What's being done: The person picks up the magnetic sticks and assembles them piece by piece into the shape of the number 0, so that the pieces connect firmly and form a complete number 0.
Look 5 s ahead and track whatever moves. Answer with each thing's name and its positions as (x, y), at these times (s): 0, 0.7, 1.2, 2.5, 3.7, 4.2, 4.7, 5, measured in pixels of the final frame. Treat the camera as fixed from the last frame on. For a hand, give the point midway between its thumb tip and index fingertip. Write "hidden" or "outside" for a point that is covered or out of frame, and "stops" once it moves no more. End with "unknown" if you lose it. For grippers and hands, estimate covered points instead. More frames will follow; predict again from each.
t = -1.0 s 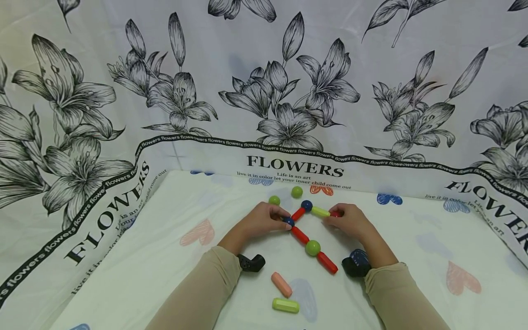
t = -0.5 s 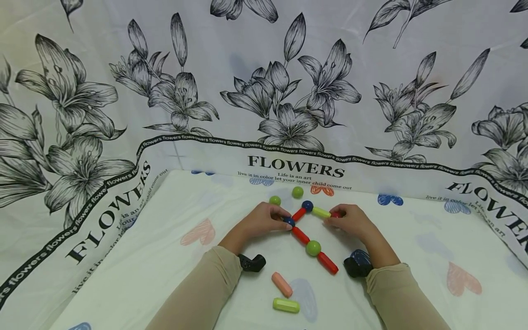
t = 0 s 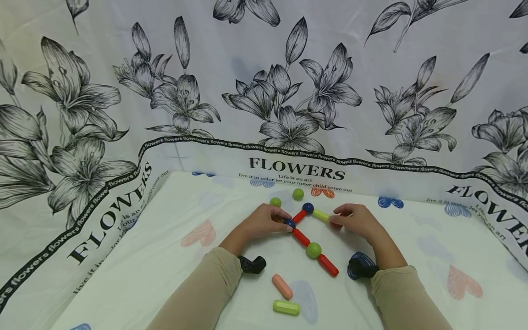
green magnetic ball: (298, 194) (298, 194) (298, 194) (319, 185) (347, 278) stops
right hand: (327, 217) (329, 193) (304, 179) (314, 185) (343, 280) (337, 283) stops

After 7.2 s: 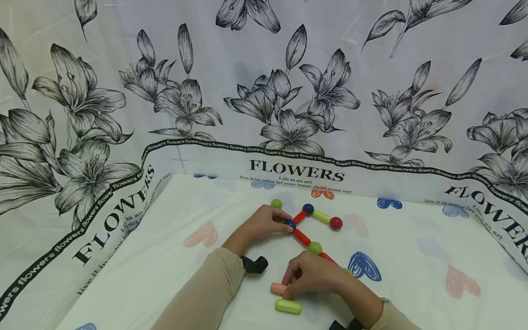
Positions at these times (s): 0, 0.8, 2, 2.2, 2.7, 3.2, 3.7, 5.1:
pink magnetic stick: (282, 290) (340, 232) (347, 231) (348, 234) (348, 239) (350, 240) hidden (350, 240)
right hand: (278, 293) (335, 234) (345, 234) (346, 235) (347, 242) (348, 238) (315, 250) (285, 309)

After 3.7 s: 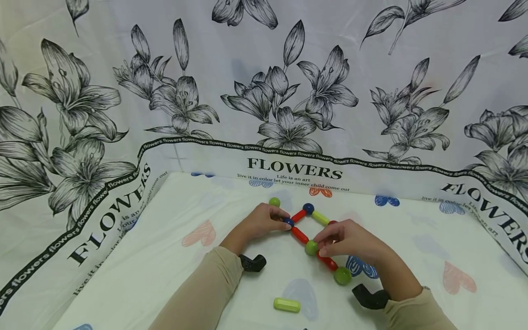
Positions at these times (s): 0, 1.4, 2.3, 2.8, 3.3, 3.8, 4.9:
lime green magnetic stick: (286, 305) (288, 305) (348, 237) (360, 245) (360, 256) (358, 261) (355, 264)
right hand: (313, 249) (284, 307) (344, 240) (353, 248) (355, 259) (354, 264) (352, 262)

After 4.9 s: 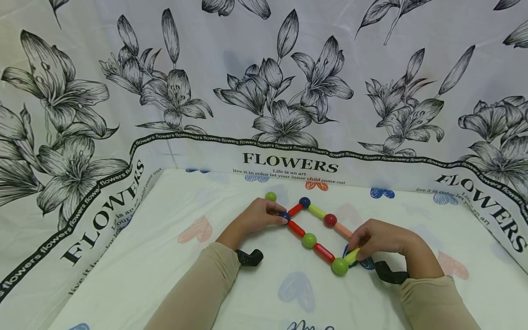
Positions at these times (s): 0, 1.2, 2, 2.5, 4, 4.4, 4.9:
green magnetic ball: (271, 197) (271, 197) (271, 197) (271, 197) (274, 208) (285, 204) (305, 215)
left hand: (282, 219) (282, 219) (282, 219) (282, 219) (272, 208) (284, 207) (302, 217)
right hand: (348, 256) (345, 244) (341, 241) (338, 229) (330, 228) (331, 229) (316, 220)

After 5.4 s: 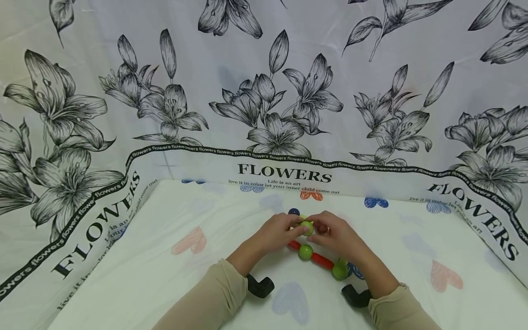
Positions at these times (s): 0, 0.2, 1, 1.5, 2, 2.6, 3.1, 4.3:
magnetic stick and ball assembly: (294, 245) (294, 245) (291, 243) (291, 242) (289, 240) (279, 228) stops
green magnetic ball: (340, 270) (340, 270) (340, 270) (340, 270) (336, 270) (301, 274) (300, 273) (296, 275)
pink magnetic stick: hidden hidden (336, 237) (336, 237) (333, 234) (322, 246) stops
lime green magnetic stick: (343, 261) (343, 261) (343, 261) (343, 261) (342, 256) (318, 271) stops
green magnetic ball: (307, 227) (309, 227) (355, 239) (351, 244) (348, 242) (333, 264) stops
left hand: (305, 230) (301, 227) (272, 236) (273, 236) (272, 234) (267, 216) stops
right hand: (301, 233) (304, 232) (352, 243) (346, 247) (338, 244) (325, 256) (323, 255) (316, 272)

